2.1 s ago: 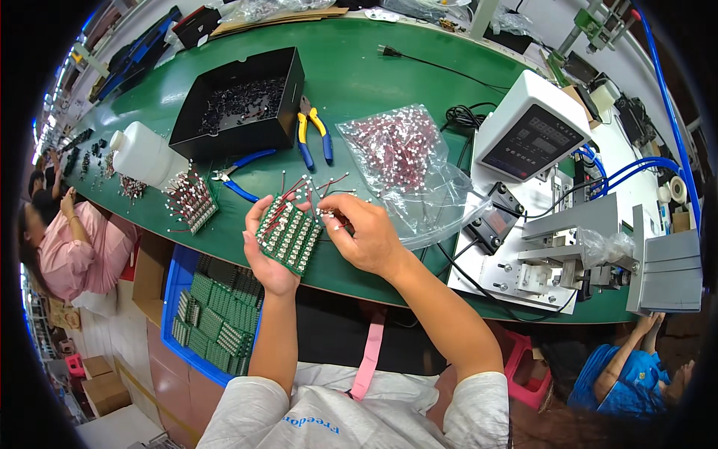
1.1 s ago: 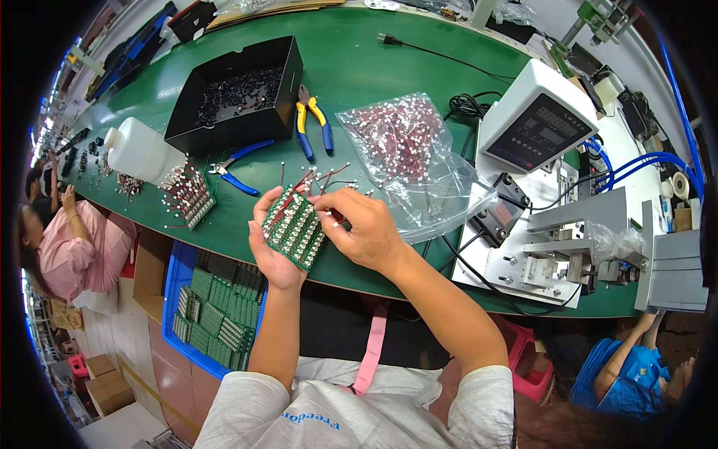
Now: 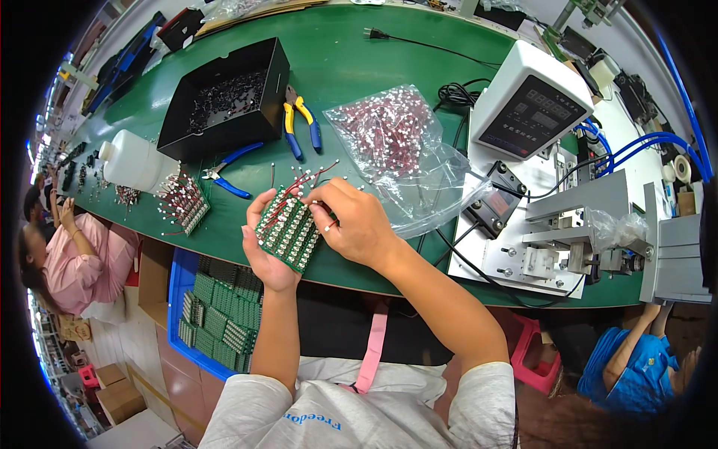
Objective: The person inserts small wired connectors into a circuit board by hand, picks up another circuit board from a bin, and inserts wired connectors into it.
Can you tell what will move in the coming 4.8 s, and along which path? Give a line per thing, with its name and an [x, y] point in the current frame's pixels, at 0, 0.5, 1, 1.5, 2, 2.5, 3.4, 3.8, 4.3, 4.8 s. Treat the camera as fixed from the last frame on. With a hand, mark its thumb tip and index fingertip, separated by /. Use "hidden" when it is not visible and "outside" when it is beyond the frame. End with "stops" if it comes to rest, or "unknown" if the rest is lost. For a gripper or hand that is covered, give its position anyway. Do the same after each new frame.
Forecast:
red wire with white connectors: [330, 214] [320, 198] [323, 200] [330, 213] [321, 219] [318, 209] [321, 213] [328, 212] [319, 228] [319, 231]
right hand: [318, 208]/[318, 204] [323, 207]/[318, 200] [320, 204]/[319, 198] [318, 204]/[319, 200] [313, 216]/[316, 208] [315, 220]/[315, 212] [316, 207]/[313, 198] [321, 206]/[318, 196] [318, 226]/[313, 214] [316, 230]/[312, 217]

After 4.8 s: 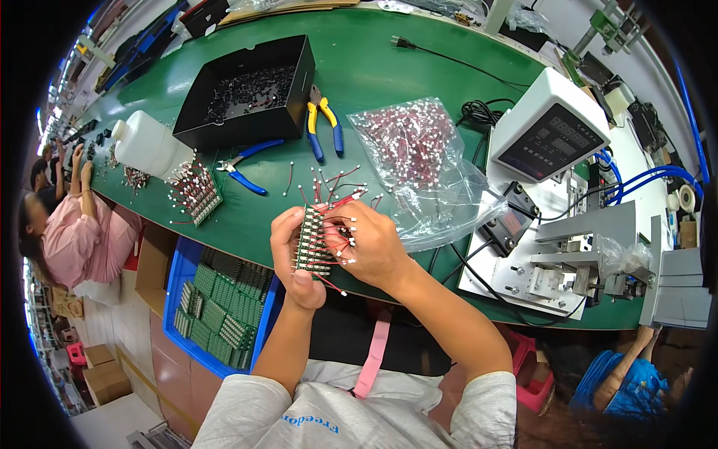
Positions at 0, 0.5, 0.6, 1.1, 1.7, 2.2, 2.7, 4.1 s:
green circuit board with white sockets: [312, 240] [314, 242] [315, 242] [318, 242] [319, 243] [318, 244] [317, 242] [299, 232]
red wire with white connectors: [335, 235] [337, 236] [337, 236] [340, 236] [340, 237] [341, 238] [342, 237] [351, 235]
left hand: [301, 272]/[301, 210] [306, 271]/[310, 213] [305, 269]/[311, 212] [305, 272]/[311, 210] [302, 272]/[314, 213] [307, 267]/[316, 213] [310, 265]/[317, 212] [252, 224]/[282, 190]

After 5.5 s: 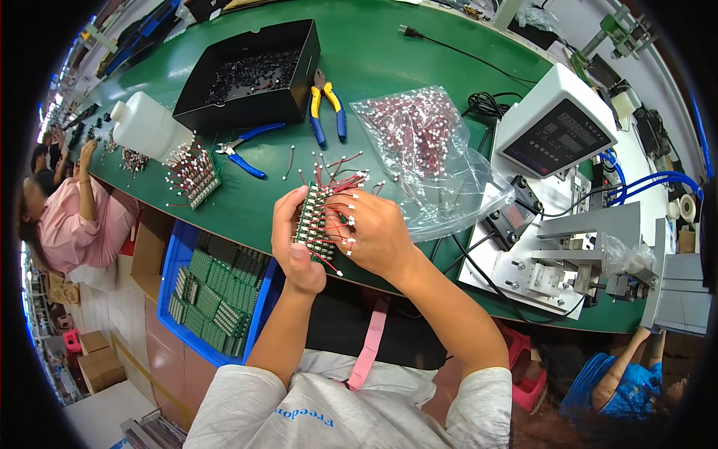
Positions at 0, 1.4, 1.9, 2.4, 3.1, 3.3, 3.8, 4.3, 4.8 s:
green circuit board with white sockets: [313, 223] [312, 224] [285, 217] [278, 225] [285, 228] [293, 230] [298, 233] stops
red wire with white connectors: hidden hidden [351, 183] [341, 188] [340, 187] [337, 192] [322, 206] [320, 210] [321, 225]
left hand: [294, 244]/[306, 189] [276, 231]/[297, 183] [239, 203]/[273, 160] [234, 216]/[268, 164] [247, 217]/[275, 166] [256, 224]/[283, 165] [276, 238]/[293, 169] [288, 241]/[295, 168] [300, 259]/[297, 170]
right hand: [333, 221]/[331, 207] [336, 220]/[338, 207] [356, 205]/[349, 188] [355, 201]/[341, 179] [344, 209]/[331, 193] [341, 214]/[326, 200] [325, 226]/[314, 217] [322, 222]/[319, 216] [321, 230]/[319, 221]

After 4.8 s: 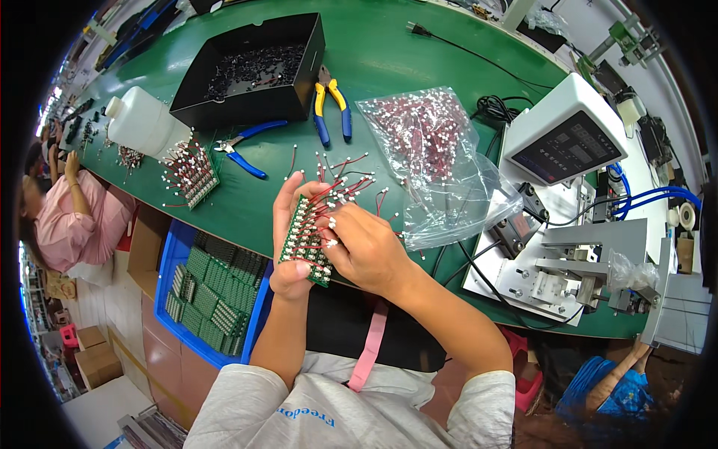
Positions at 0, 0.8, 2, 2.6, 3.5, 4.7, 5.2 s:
green circuit board with white sockets: [305, 240] [311, 246] [309, 247] [269, 230] [288, 235] [308, 242] [307, 244]
red wire with white connectors: hidden hidden hidden [330, 221] [326, 220] [324, 233] [324, 239]
left hand: [303, 267]/[300, 171] [332, 298]/[304, 185] [324, 295]/[305, 180] [238, 235]/[239, 166] [272, 242]/[265, 164] [309, 268]/[278, 168] [315, 279]/[277, 174]
right hand: [325, 235]/[322, 226] [328, 247]/[327, 239] [325, 248]/[328, 239] [342, 218]/[339, 212] [330, 223]/[327, 217] [323, 240]/[323, 233] [324, 245]/[322, 242]

